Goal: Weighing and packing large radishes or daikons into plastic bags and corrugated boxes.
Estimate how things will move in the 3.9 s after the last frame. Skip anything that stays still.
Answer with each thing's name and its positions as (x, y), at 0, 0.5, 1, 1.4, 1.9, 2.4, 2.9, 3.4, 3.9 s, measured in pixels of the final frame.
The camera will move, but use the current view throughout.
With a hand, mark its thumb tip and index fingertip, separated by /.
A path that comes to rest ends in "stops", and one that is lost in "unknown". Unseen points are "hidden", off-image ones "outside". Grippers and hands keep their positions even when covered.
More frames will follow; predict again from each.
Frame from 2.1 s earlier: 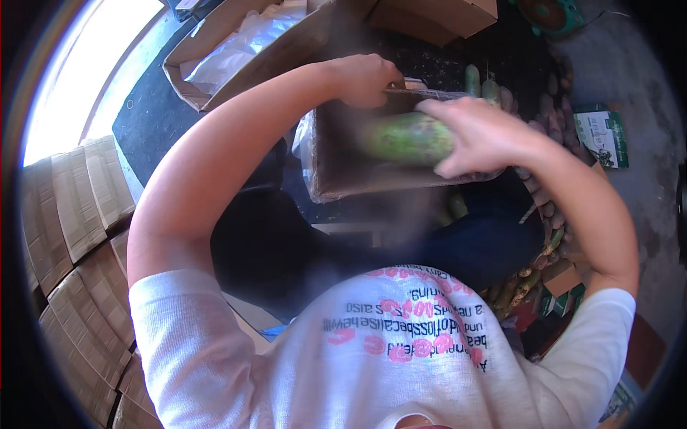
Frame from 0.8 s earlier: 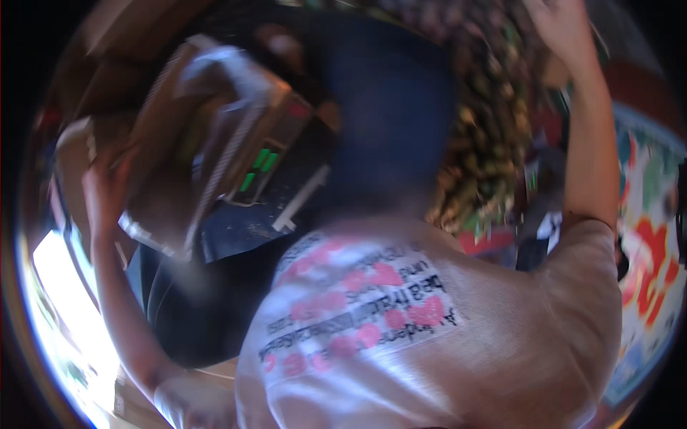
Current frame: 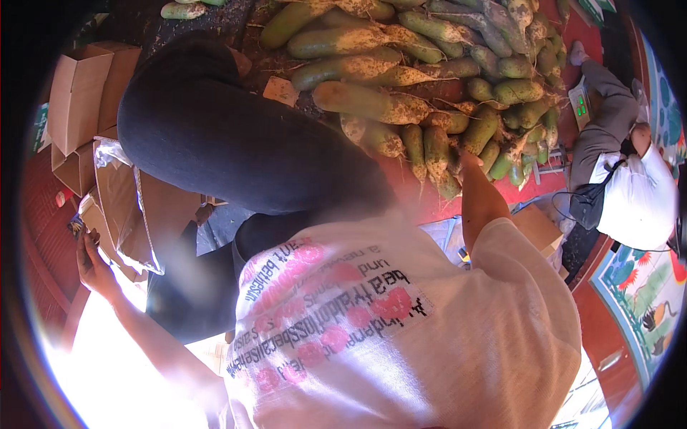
large scarred green radish: (480, 131) (511, 126) (443, 36) outside outside outside outside outside outside
left hand: (105, 211)/(103, 201) (54, 184)/(50, 167) outside outside outside unknown
right hand: (486, 154)/(496, 164) (517, 142)/(510, 151) (513, 73)/(460, 75) (417, 55)/outside (366, 61)/outside (286, 45)/outside (288, 35)/outside (281, 34)/outside (254, 38)/outside

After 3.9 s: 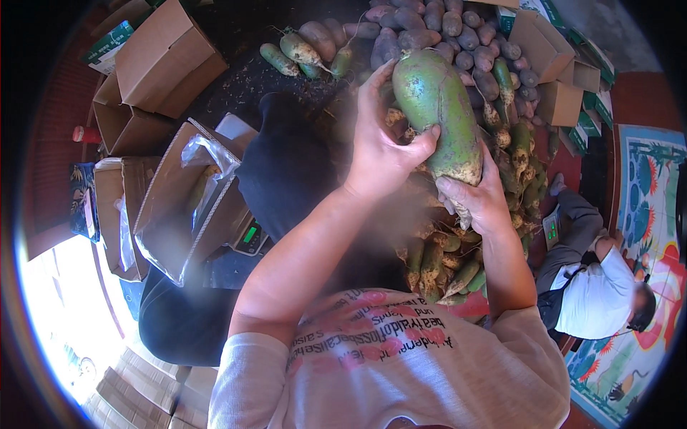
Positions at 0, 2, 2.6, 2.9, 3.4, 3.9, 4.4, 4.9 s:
large scarred green radish: (438, 116) (345, 54) (270, 37) (268, 30) stops
left hand: (437, 129)/(391, 64) (107, 200)/(110, 195) (101, 203)/(109, 199) (104, 207)/(105, 195) (120, 183)/(122, 176) (157, 77)/(162, 69) (291, 18)/(288, 9) (446, 157)/(444, 143)
right hand: (439, 182)/(454, 133) (341, 58)/(344, 62) (267, 36)/(280, 30) (280, 25)/(285, 11) (359, 74)/(352, 65) (462, 255)/(466, 252) (445, 233)/(444, 238) (463, 221)/(479, 223)

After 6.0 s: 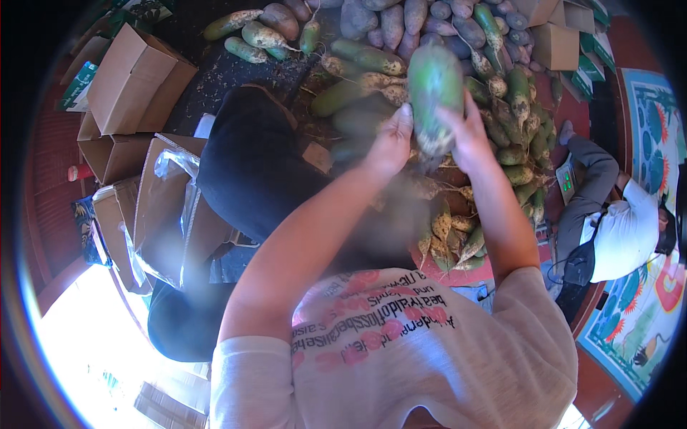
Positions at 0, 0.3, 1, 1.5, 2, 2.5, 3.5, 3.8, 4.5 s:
plastic-lined cardboard box: (177, 209) (177, 209) (177, 209) (177, 209) (177, 209) (166, 224) (154, 235) (154, 235) (159, 241)
plump green radish: (435, 99) (450, 67) (480, 27) outside (98, 206) (194, 222) (139, 208) (41, 169) (172, 225)
left hand: (410, 99)/(424, 95) (402, 93)/(413, 92) (393, 91)/(381, 81) outside (98, 207)/(95, 197) (141, 221)/(138, 216) (146, 246)/(147, 254) (198, 207)/(196, 203) (205, 249)/(199, 229)
right hand: (437, 107)/(443, 80) (454, 55)/(452, 51) (447, 38)/(507, 26) (364, 15)/outside (106, 190)/(82, 183) (205, 219)/(186, 206) (137, 205)/(127, 188) (44, 189)/(43, 156) (185, 225)/(163, 211)

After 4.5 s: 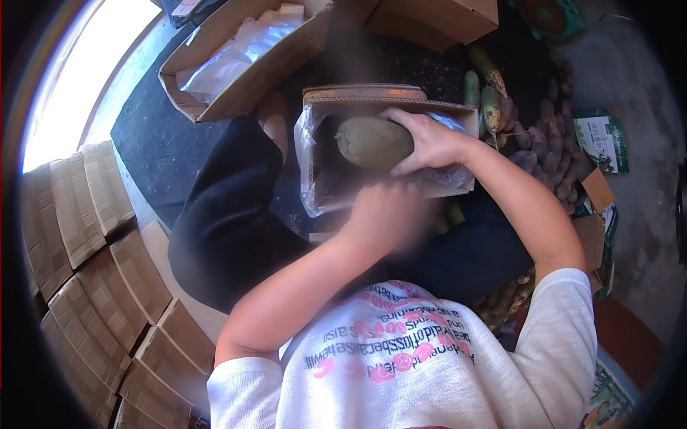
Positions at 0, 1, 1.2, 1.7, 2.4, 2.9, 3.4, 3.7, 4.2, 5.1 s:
plastic-lined cardboard box: (386, 156) (390, 162) (396, 162) (407, 164) stops
plump green radish: (375, 143) (389, 153) (383, 156) hidden hidden hidden hidden hidden (395, 153) (395, 153)
long green radish with pale root: hidden hidden hidden hidden (475, 321) (477, 326) (473, 318) (493, 306) (542, 277) (533, 293)
left hand: (396, 213)/(408, 194) (390, 210)/(410, 195) (397, 209)/(415, 197) (402, 195)/(414, 184) (427, 194)/(427, 163) (406, 165)/(410, 136) (554, 211)/(563, 193) (508, 302)/(530, 302) (544, 280)/(535, 268) (546, 252)/(542, 251)
right hand: (399, 172)/(380, 120) (400, 159)/(387, 144) (390, 153)/(385, 142) (577, 280)/(585, 269) (417, 302)/(421, 313) (471, 314)/(461, 331) (469, 320)/(462, 313) (490, 323)/(484, 310) (520, 290)/(539, 274) (542, 300)/(522, 282)

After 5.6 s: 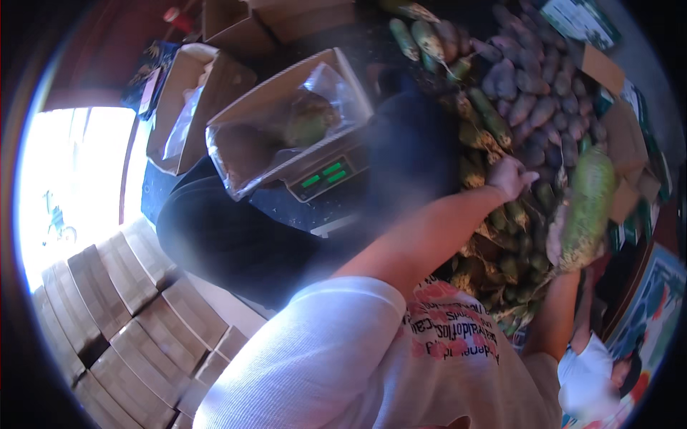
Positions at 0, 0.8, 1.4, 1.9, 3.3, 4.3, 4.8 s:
plastic-lined cardboard box: (288, 123) (288, 123) (278, 134) (279, 136) (287, 138) (298, 135) (292, 128)
long green radish with pale root: (587, 207) (496, 10) (281, 129) (276, 135) (299, 111) stops
left hand: (534, 178)/(525, 180) (266, 115)/(272, 102) (260, 97)/(262, 95) (259, 96)/(261, 94) (241, 97)/(234, 92) (274, 132)/(274, 125) (273, 126)/(274, 115)
right hand: (606, 249)/(563, 191) (535, 75)/outside (287, 142)/(294, 108) (284, 133)/(264, 111) (301, 89)/(301, 83) unknown

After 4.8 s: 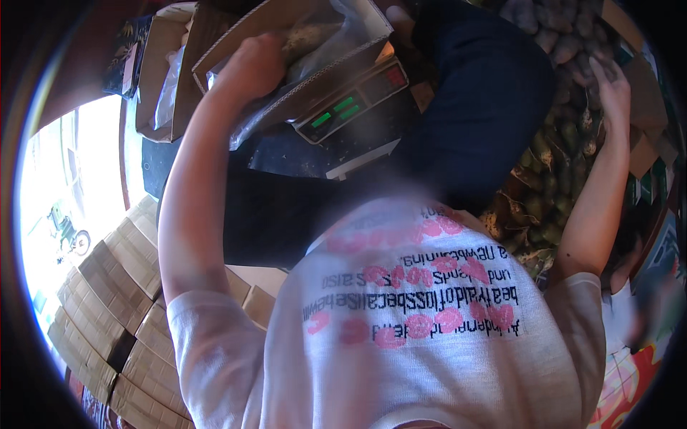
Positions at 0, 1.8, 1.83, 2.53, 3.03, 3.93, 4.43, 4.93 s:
plastic-lined cardboard box: (295, 59) (320, 69) stops
small slender green radish: hidden hidden hidden hidden hidden (534, 138) (508, 167) (499, 171)
left hand: (271, 59)/(272, 47) (285, 41)/(265, 7) (283, 40)/(264, 6) (273, 42)/(246, 5) (206, 72)/(192, 49) (223, 56)/(209, 37) (220, 50)/(200, 36) (201, 60)/(198, 40)
right hand: (590, 53)/(591, 49) (458, 245)/(459, 245) (458, 246)/(459, 246) (491, 225)/(496, 220) (499, 176)/(507, 171) (533, 152)/(552, 144) (506, 176)/(522, 178) (548, 179)/(550, 171)

